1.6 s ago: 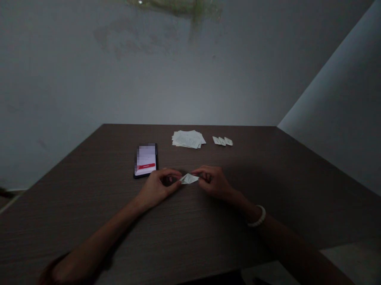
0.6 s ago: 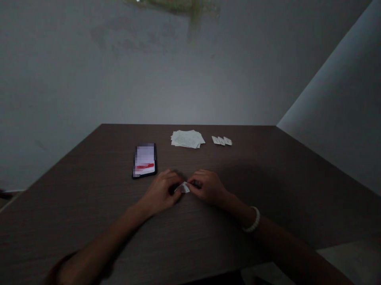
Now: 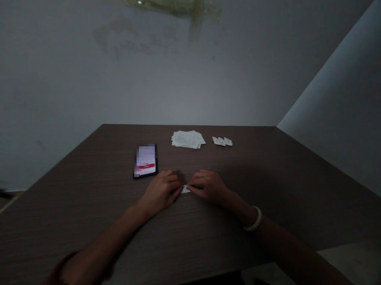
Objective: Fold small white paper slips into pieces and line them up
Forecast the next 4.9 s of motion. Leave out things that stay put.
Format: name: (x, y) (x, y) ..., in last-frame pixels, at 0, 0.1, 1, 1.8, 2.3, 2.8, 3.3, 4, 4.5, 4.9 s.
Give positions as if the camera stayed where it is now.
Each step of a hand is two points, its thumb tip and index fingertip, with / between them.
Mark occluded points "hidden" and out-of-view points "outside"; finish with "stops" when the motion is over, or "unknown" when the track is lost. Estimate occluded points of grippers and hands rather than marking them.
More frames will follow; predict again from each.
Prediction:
left hand: (183, 186)/(180, 192) (183, 188)/(180, 193) (183, 192)/(184, 190) (184, 188)/(184, 193) (183, 187)/(184, 193) (183, 187)/(186, 189) (185, 187)/(186, 190) (181, 183)/(183, 188) stops

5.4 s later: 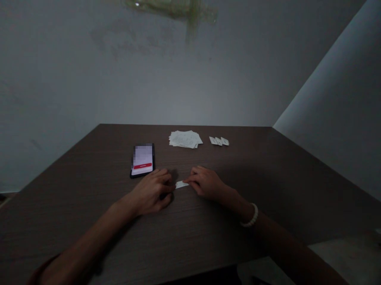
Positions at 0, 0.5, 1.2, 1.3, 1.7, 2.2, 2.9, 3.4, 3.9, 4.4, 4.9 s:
left hand: (173, 194)/(175, 195) (176, 192)/(184, 190) (181, 190)/(183, 194) (180, 189)/(183, 193) (180, 190)/(184, 191) (179, 190)/(183, 192) (179, 192)/(178, 196) (180, 194)/(175, 194) (176, 186)/(179, 186) (175, 182)/(180, 185) (175, 183)/(175, 190)
right hand: (189, 182)/(184, 183) (188, 182)/(185, 180) (193, 179)/(185, 180) (194, 179)/(185, 180) (197, 178)/(191, 179) (196, 181)/(186, 178) (184, 182)/(186, 181) (187, 187)/(185, 180) (187, 185)/(187, 183) (187, 179)/(183, 175) (185, 179)/(179, 177)

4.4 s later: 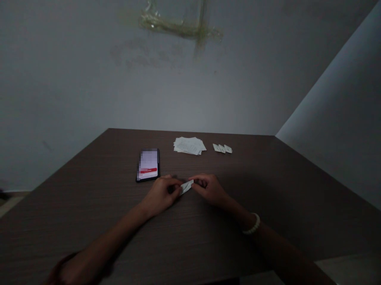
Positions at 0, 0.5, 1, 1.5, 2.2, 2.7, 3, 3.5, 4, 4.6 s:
left hand: (181, 188)/(185, 190) (180, 188)/(180, 195) (183, 188)/(182, 194) (184, 189)/(183, 196) (181, 184)/(182, 191) (181, 187)/(182, 192) (180, 183)/(179, 190) (178, 184)/(175, 191) (179, 186)/(175, 192) (181, 183)/(181, 186)
right hand: (192, 185)/(188, 181) (190, 185)/(184, 183) (189, 184)/(186, 184) (191, 186)/(189, 186) (198, 176)/(199, 182) (196, 180)/(197, 184) (194, 182)/(195, 187) (193, 182)/(196, 186) (192, 184)/(196, 189) (187, 187)/(190, 188)

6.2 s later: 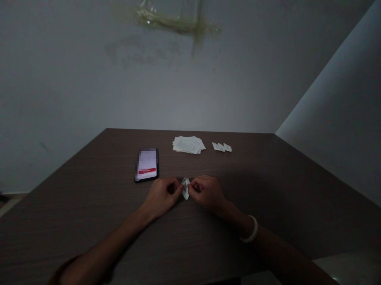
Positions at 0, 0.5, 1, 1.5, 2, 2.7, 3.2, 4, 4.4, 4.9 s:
small folded white paper piece: (186, 188) (183, 193) (179, 183) (180, 183) (198, 161) (236, 145) (232, 144) stops
white printed paper slip: hidden hidden hidden hidden hidden hidden hidden (187, 143) (182, 171) (182, 181)
left hand: (182, 186)/(179, 193) (180, 182)/(182, 183) (173, 176)/(175, 177) (174, 177)/(176, 178) (176, 177)/(177, 174) (186, 198)/(193, 189) (185, 198)/(192, 188) (181, 195)/(189, 190) (175, 184)/(179, 183) (176, 185)/(177, 176)
right hand: (189, 186)/(192, 190) (187, 190)/(188, 190) (188, 192)/(187, 194) (188, 192)/(186, 192) (206, 170)/(204, 171) (240, 149)/(238, 149) (235, 148)/(233, 147) (192, 154)/(193, 156) (189, 170)/(190, 173) (192, 187)/(189, 181)

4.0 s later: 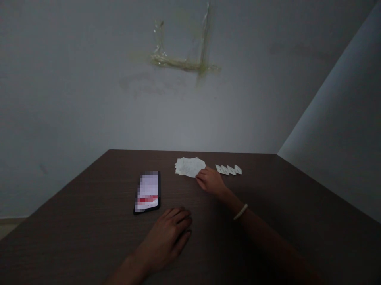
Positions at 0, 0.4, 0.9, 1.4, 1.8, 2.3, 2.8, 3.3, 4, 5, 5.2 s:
white printed paper slip: (192, 168) (188, 202) (188, 212) (191, 215) (191, 214) (193, 221) (193, 223) (193, 227) (192, 208) (190, 208) (193, 208)
left hand: (188, 232)/(196, 226) (181, 217)/(185, 215) (182, 218)/(182, 206) (182, 219)/(182, 201) (179, 219)/(178, 190) (181, 221)/(192, 212) (181, 223)/(190, 222) (181, 224)/(190, 221) (188, 215)/(187, 206) (181, 224)/(192, 219) (191, 236)/(194, 221)
right hand: (197, 179)/(198, 181) (195, 200)/(197, 203) (199, 221)/(196, 213) (200, 228)/(195, 197) (199, 231)/(198, 189) (198, 229)/(197, 190) (198, 223)/(197, 212) (197, 228)/(194, 214) (195, 211)/(198, 199) (196, 201)/(197, 196) (197, 205)/(199, 193)

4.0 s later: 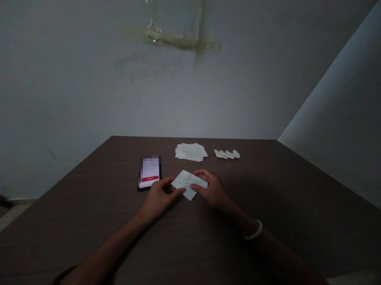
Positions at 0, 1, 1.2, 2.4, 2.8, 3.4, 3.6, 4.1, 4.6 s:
white printed paper slip: (188, 184) (186, 183) (189, 183) (186, 191) (186, 193) (187, 195) (187, 196) (190, 198) (191, 198)
left hand: (184, 189)/(183, 182) (177, 195)/(187, 192) (186, 206)/(189, 194) (181, 185)/(178, 186) (181, 185)/(179, 187) (182, 187)/(179, 191) (184, 188)/(180, 192) (185, 189)/(183, 191) (184, 188)/(182, 189)
right hand: (191, 186)/(194, 176) (192, 178)/(193, 175) (193, 181)/(196, 172) (188, 194)/(189, 178) (188, 194)/(187, 178) (189, 190)/(189, 182) (189, 189)/(189, 183) (191, 185)/(190, 188) (191, 186)/(191, 188)

